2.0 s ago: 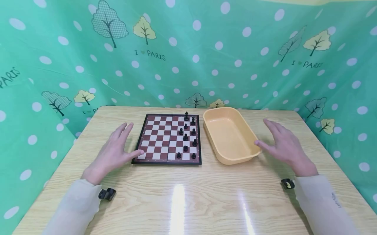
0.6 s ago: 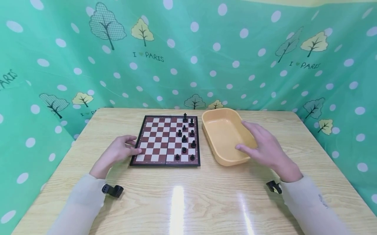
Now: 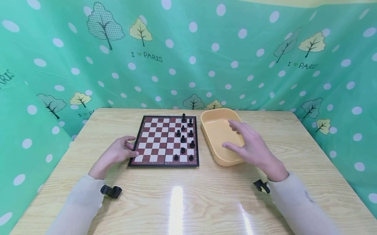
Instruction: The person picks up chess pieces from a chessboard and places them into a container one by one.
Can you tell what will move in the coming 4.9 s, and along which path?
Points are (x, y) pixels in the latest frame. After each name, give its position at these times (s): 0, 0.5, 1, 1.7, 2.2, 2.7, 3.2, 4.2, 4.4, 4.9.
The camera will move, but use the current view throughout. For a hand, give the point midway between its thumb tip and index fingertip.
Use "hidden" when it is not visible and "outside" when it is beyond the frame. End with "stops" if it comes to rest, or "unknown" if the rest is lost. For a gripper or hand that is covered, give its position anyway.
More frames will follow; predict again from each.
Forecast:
black chess pawn: (191, 158) (191, 158) (191, 158) (191, 158) (191, 157) (191, 157) (190, 157) (191, 155) (194, 151) (207, 135)
right hand: (225, 134) (210, 137) (193, 149) (187, 157) (188, 155) (189, 158) (188, 158) (189, 156) (193, 152) (206, 135)

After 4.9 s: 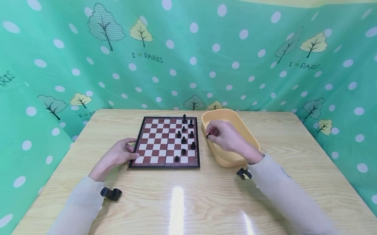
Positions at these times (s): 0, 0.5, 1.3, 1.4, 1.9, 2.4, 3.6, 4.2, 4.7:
black chess pawn: (208, 136) (218, 122) (217, 119) (215, 120) (210, 126) stops
right hand: (207, 136) (217, 121) (215, 117) (213, 119) (209, 125) (209, 128) (213, 121) (211, 124) (204, 131)

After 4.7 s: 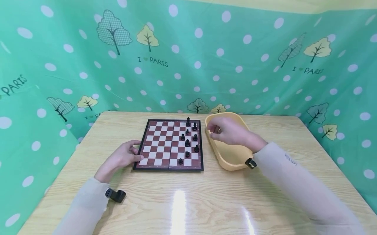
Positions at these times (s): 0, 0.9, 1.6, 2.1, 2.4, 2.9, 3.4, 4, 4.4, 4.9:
black chess pawn: (180, 161) (180, 161) (180, 161) (180, 161) (180, 161) (180, 161) (180, 161) (183, 156) (189, 147) (200, 139)
right hand: (208, 134) (188, 150) (178, 158) (176, 162) (177, 162) (177, 162) (176, 162) (180, 156) (185, 149) (197, 140)

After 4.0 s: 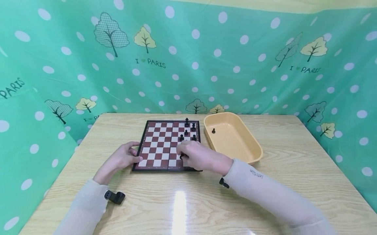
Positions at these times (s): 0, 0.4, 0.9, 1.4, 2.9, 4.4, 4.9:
black chess pawn: (181, 157) (187, 148) (198, 139) (207, 133) (217, 123) (219, 130) (219, 131)
right hand: (179, 157) (184, 150) (195, 141) (205, 134) (215, 122) (218, 131) (219, 129)

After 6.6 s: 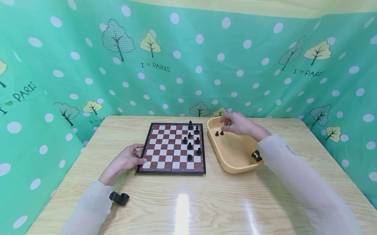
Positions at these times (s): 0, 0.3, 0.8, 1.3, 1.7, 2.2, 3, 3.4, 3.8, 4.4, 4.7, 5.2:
right hand: (219, 126) (216, 128) (210, 132) (204, 141) (197, 146) (189, 151) (186, 156) (185, 156) (185, 157) (185, 157) (185, 157) (186, 154)

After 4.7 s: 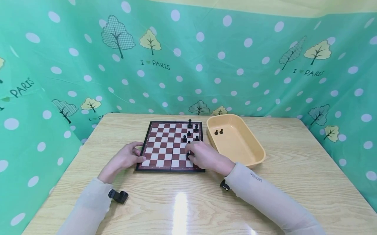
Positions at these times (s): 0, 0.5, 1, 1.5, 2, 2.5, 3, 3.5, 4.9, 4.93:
black chess pawn: (188, 155) (189, 152) (200, 144) (217, 132) (226, 123) (227, 122) (226, 125) (225, 128) stops
right hand: (185, 156) (185, 152) (196, 144) (215, 130) (224, 122) (226, 120) (224, 124) stops

